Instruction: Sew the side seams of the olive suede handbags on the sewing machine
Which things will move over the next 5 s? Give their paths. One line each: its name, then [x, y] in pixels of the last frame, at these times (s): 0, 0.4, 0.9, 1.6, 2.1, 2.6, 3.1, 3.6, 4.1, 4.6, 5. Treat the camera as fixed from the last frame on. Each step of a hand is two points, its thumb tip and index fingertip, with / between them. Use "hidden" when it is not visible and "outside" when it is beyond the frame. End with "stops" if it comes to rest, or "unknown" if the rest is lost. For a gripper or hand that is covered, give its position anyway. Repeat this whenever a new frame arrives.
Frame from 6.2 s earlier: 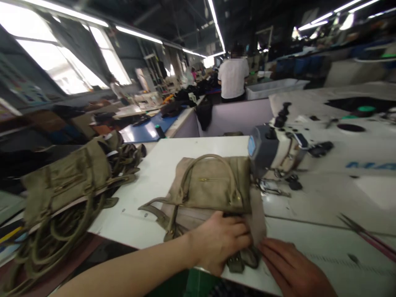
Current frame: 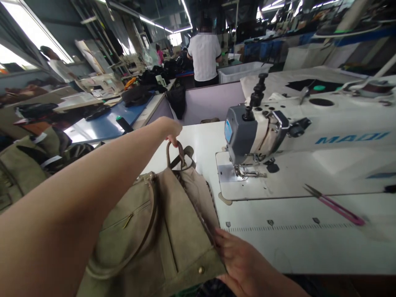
olive suede handbag with beige lining: [152, 233] [166, 220] [157, 231] [177, 199] [188, 216] [188, 212] [183, 218] [183, 222] [185, 220] stops
left hand: [192, 132]/[188, 127] [204, 154]/[214, 147] [213, 181]/[209, 176] [226, 163]/[224, 160] [231, 169]/[229, 165] [230, 168]/[229, 160] [222, 294]/outside outside outside outside outside
right hand: [216, 273]/[196, 260] [213, 271]/[200, 264] [215, 279]/[197, 261] [243, 225]/[223, 217] [253, 233]/[230, 225] [255, 235]/[234, 230] [266, 261]/[247, 241] [256, 256]/[244, 245] [231, 247]/[245, 263] [250, 267]/[254, 286] [252, 265]/[251, 273]

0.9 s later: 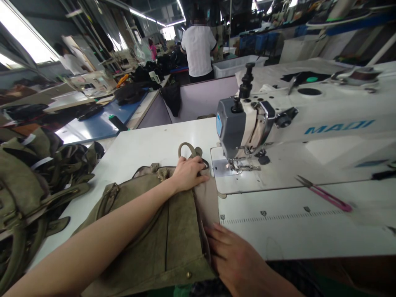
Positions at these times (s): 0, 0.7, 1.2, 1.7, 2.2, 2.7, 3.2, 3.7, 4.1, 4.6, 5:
olive suede handbag with beige lining: [152, 227] [172, 195] [183, 211] [183, 207] [177, 213] [177, 217] [178, 215] [180, 215] [179, 214] [179, 209] [178, 209]
left hand: [208, 176]/[204, 171] [221, 158]/[219, 155] [225, 163]/[223, 160] [225, 162]/[224, 155] [215, 282]/[217, 288] outside [206, 296]/outside [209, 295]/outside outside [227, 264]/[221, 265] [221, 253]/[223, 271]
right hand: [209, 269]/[192, 253] [236, 216]/[217, 210] [246, 224]/[224, 218] [248, 225]/[228, 222] [258, 249]/[239, 232] [249, 245]/[236, 235] [224, 238]/[237, 252] [242, 256]/[245, 273] [244, 254]/[242, 261] [235, 266]/[237, 260] [232, 253]/[232, 261]

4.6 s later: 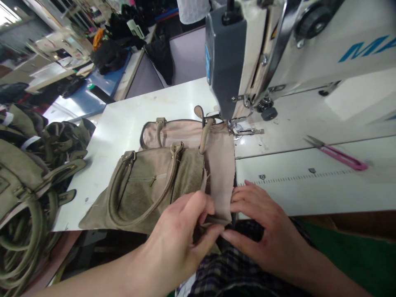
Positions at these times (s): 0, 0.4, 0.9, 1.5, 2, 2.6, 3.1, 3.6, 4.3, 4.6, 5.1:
olive suede handbag with beige lining: [166, 177] [166, 177] [165, 177] [163, 177] [165, 173] [168, 176] [168, 180] [163, 180] [164, 188] [163, 191] [168, 189]
left hand: [217, 224]/[210, 226] [211, 215]/[213, 230] [207, 208]/[213, 217] [205, 221]/[193, 232] [185, 200]/[176, 212] [224, 261]/[223, 219] [219, 245]/[221, 245] [224, 233]/[232, 228] [220, 205]/[231, 205] [218, 193]/[231, 183] [230, 197]/[237, 171]
right hand: [226, 225]/[228, 220] [224, 214]/[224, 221] [223, 211]/[222, 222] [232, 199]/[220, 193] [202, 185]/[199, 189] [235, 213]/[228, 221] [248, 222]/[235, 227] [229, 232]/[223, 239] [246, 230]/[230, 235] [238, 236]/[227, 241] [246, 225]/[233, 226]

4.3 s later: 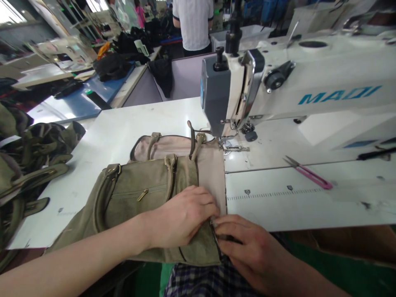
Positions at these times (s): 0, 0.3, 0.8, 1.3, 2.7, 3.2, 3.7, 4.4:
olive suede handbag with beige lining: [152, 200] [150, 202] [156, 200] [163, 187] [165, 150] [156, 188] [158, 190] [155, 191]
left hand: [207, 219]/[217, 220] [205, 206]/[218, 196] [217, 211]/[224, 186] [221, 210]/[228, 188] unknown
right hand: [230, 246]/[214, 251] [222, 252]/[211, 258] [229, 240]/[218, 241] [229, 219]/[223, 227] [226, 167]/[216, 170] [229, 192]/[217, 190] [236, 182]/[223, 170] [222, 183]/[216, 183]

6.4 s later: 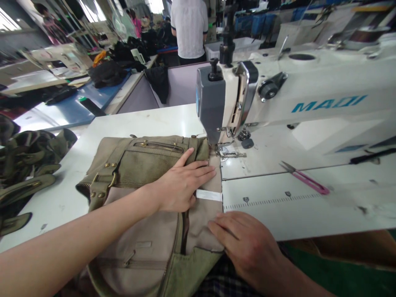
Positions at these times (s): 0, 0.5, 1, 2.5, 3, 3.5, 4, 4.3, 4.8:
olive suede handbag with beige lining: [152, 206] [158, 194] [159, 176] [162, 175] [162, 173] [163, 163] [164, 151] [162, 144] [163, 134]
left hand: [194, 195]/[219, 174] [199, 184]/[218, 164] [195, 162]/[210, 150] [203, 227]/[218, 204] [206, 214]/[213, 201] [207, 200]/[214, 186] [208, 185]/[216, 177] [207, 170]/[213, 165] [206, 155]/[209, 151]
right hand: [229, 235]/[211, 229] [245, 211]/[223, 210] [230, 186]/[216, 185] [228, 206]/[221, 209] [232, 210]/[221, 211] [235, 198]/[219, 194] [230, 184]/[215, 179] [225, 176]/[212, 166] [227, 177]/[215, 167]

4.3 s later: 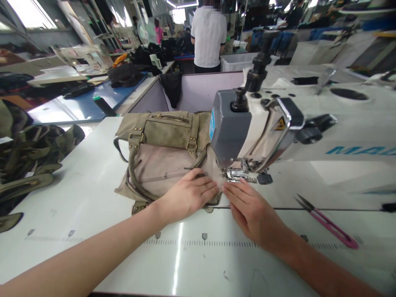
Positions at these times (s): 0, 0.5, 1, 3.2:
olive suede handbag with beige lining: [168, 158] [170, 146] [140, 173] [138, 199]
left hand: [213, 196]/[220, 188] [213, 175]/[217, 170] [153, 226]/[171, 221] [101, 271]/[107, 265]
right hand: [232, 204]/[219, 190] [234, 206]/[222, 191] [235, 206]/[221, 193] [237, 209]/[226, 195]

